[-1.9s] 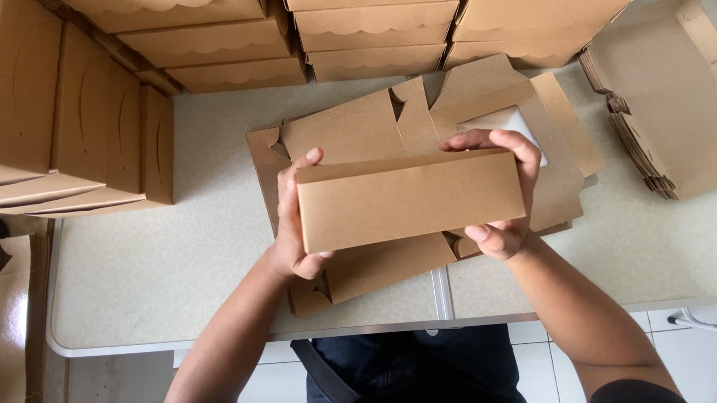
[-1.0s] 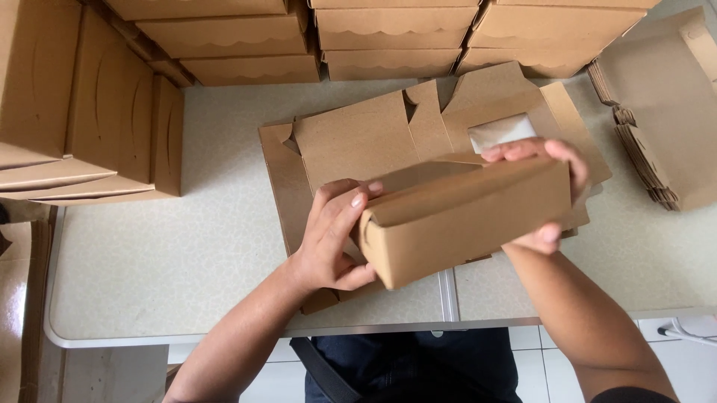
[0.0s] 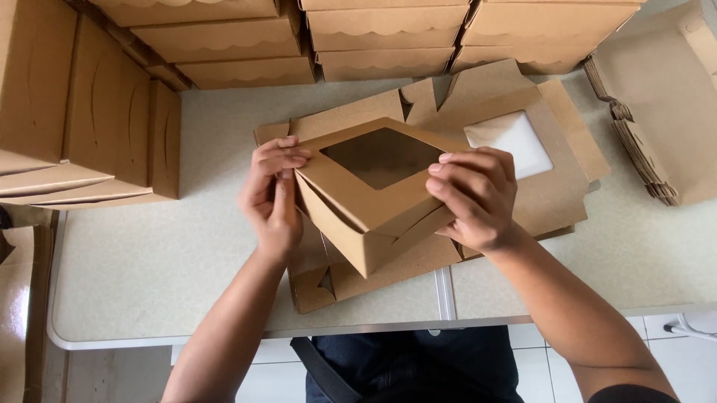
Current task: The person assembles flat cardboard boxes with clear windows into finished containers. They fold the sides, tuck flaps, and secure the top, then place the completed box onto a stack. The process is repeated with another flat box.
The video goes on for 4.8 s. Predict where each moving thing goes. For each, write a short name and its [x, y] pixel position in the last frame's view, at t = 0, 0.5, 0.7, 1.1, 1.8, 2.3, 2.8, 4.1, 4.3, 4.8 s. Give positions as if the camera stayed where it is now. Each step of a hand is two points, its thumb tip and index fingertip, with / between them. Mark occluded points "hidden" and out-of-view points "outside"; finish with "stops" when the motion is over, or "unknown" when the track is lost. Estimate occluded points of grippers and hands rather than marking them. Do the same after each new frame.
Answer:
assembled kraft box with clear window: [381, 185] [379, 177] [344, 178] [304, 116] outside hidden outside [22, 62] stops
kraft box blank with clear window: [448, 140] [448, 140] [448, 140] [448, 140] [448, 140] [448, 140] [448, 140] [445, 193] [455, 186] [461, 185]
left hand: [285, 165]/[303, 166] [394, 260]/[358, 185] [336, 200]/[344, 184] [341, 155]/[249, 125] [338, 162]/[298, 122] [338, 164]/[303, 122] [336, 168]/[307, 124] [356, 164]/[317, 112] [358, 158]/[322, 109] [352, 150]/[329, 107]
right hand: [404, 222]/[427, 186] [421, 207]/[418, 184] [408, 193]/[396, 177] [401, 143]/[405, 135] [16, 72]/outside outside outside [432, 138]/[444, 92] [440, 134]/[451, 94] [456, 138]/[458, 102]

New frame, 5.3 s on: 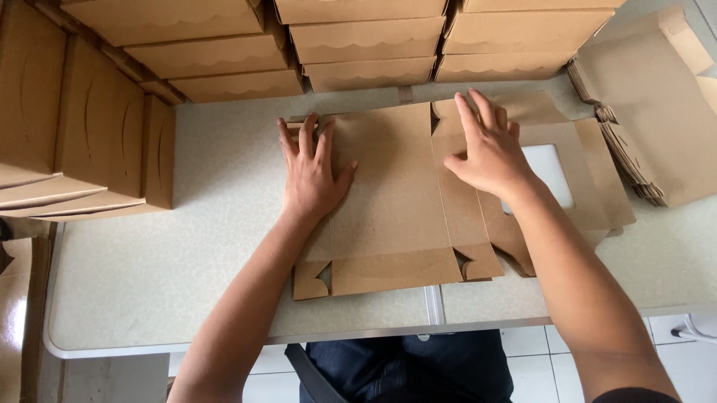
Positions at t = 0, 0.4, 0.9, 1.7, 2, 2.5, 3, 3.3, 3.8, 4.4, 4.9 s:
kraft box blank with clear window: [450, 193] [458, 189] [455, 179] [394, 149] [377, 150] [378, 162] [382, 163] [382, 163] [367, 148] [380, 169] [389, 172]
pile of flat windowed box blanks: [454, 201] [454, 201] [454, 201] [454, 201] [454, 201] [454, 201] [454, 201] [454, 201] [479, 199] [509, 211] [493, 188]
pile of plain flat cardboard blanks: [650, 110] [650, 110] [650, 110] [650, 110] [650, 110] [650, 110] [673, 84] [674, 69] stops
left hand: [355, 163]/[334, 120] [351, 152]/[332, 119] [325, 141]/[324, 124] [258, 161]/[253, 106] [280, 147]/[246, 170] [288, 151]/[270, 161] [292, 153]/[276, 159] [291, 155]/[274, 165] [272, 159]/[268, 158] [272, 165]/[265, 171] [286, 170]/[278, 175]
right hand: [451, 160]/[460, 97] [457, 165]/[464, 97] [479, 112]/[479, 114] [397, 75]/[399, 94] [339, 104]/[328, 113] [641, 155]/[648, 122] [623, 122]/[632, 117] [598, 110]/[632, 96] [375, 286]/[395, 231] [410, 299]/[400, 256] [434, 284]/[418, 244]

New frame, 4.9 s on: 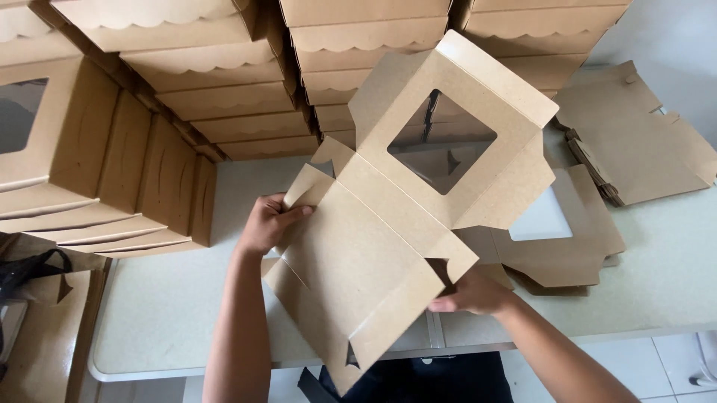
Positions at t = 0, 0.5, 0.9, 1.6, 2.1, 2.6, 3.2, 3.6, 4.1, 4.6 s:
kraft box blank with clear window: [392, 213] [428, 216] [410, 211] [357, 166] [359, 172] [351, 169] [362, 170] [392, 160] [411, 152] [410, 147]
left hand: [308, 213]/[301, 217] [345, 255]/[346, 258] [346, 225]/[352, 203] [293, 190]/[288, 173] [297, 199]/[294, 180] [298, 183]/[300, 166] [322, 201]/[300, 175] [381, 247]/[329, 179] [378, 254]/[363, 175] [373, 251]/[346, 192]
right hand: [435, 312]/[420, 278] [502, 240]/[507, 235] [480, 180]/[481, 173] [468, 226]/[472, 193] [487, 188]/[473, 194] [471, 167]/[441, 166] [461, 170]/[450, 180] [478, 166]/[477, 164] [494, 162]/[488, 144] [509, 174]/[496, 164]

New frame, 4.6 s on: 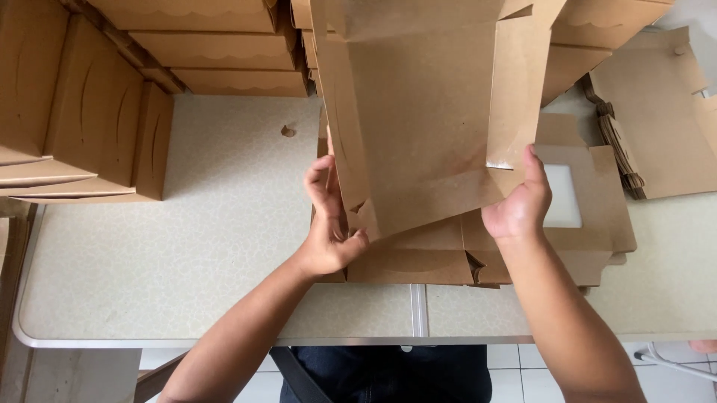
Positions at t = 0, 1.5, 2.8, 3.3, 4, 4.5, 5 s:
kraft box blank with clear window: [420, 106] [401, 125] [412, 138] [420, 140] [411, 134] [412, 134] [419, 136]
left hand: [362, 233]/[335, 159] [382, 194]/[335, 134] [391, 226]/[388, 168] [391, 217]/[376, 158] [343, 184]/[351, 161] [367, 180]/[365, 146] [371, 202]/[378, 163]
right hand: [534, 153]/[517, 138] [518, 168]/[480, 137] [515, 146]/[484, 142] [502, 163]/[486, 159] [499, 190]/[496, 154] [512, 171]/[488, 158] [517, 157]/[492, 152]

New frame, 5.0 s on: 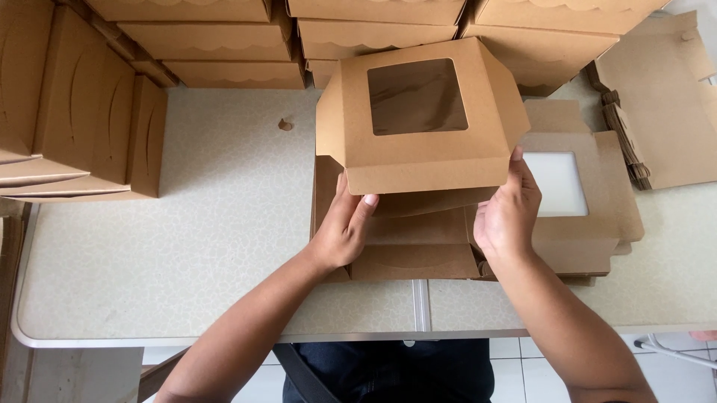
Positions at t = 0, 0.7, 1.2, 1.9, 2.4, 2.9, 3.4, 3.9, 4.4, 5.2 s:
kraft box blank with clear window: [420, 128] [408, 129] [405, 131] [415, 135] [424, 150] [432, 147] [418, 158] [424, 163] [435, 169] [442, 159]
left hand: [372, 196]/[378, 157] [353, 161]/[356, 146] [334, 159]/[326, 148] [358, 178]/[349, 153] [381, 185]/[381, 177] [372, 179]/[388, 181] [367, 185]/[361, 148] [378, 191]/[367, 139] [389, 194]/[386, 165] [391, 205]/[367, 149]
right hand: [521, 149]/[496, 144] [491, 153]/[478, 148] [489, 146]/[476, 151] [467, 162]/[481, 125] [383, 213]/[388, 211] [388, 196]/[391, 182] [401, 211]/[400, 205] [382, 221]/[389, 210] [376, 224]/[385, 203] [388, 231]/[410, 223]

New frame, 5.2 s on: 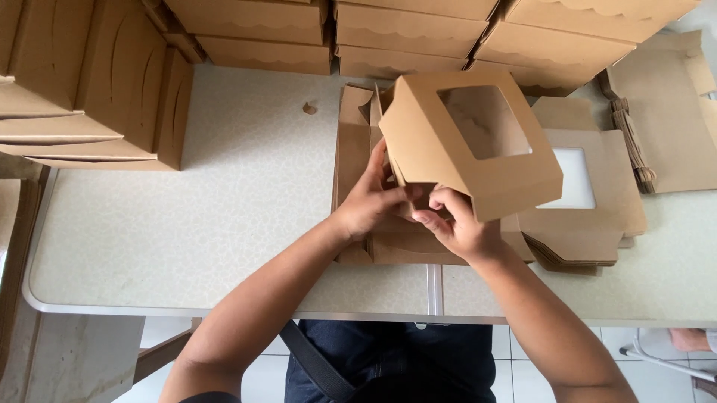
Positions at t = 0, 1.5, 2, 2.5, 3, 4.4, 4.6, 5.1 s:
kraft box blank with clear window: [470, 146] [461, 126] [453, 122] [465, 130] [375, 137] [355, 143] [379, 133] [436, 144]
left hand: [418, 188]/[393, 134] [394, 181]/[382, 126] [382, 180]/[375, 139] [384, 181]/[384, 151] [386, 180]/[394, 160] [401, 213]/[403, 223] [422, 215]/[397, 232] [475, 211]/[435, 213]
right hand: [413, 213]/[434, 206] [529, 167]/[527, 151] [533, 167]/[538, 148] [532, 174]/[554, 151] [448, 233]/[513, 203] [380, 280]/[414, 142] [376, 257]/[416, 106] [528, 103]/[504, 56]

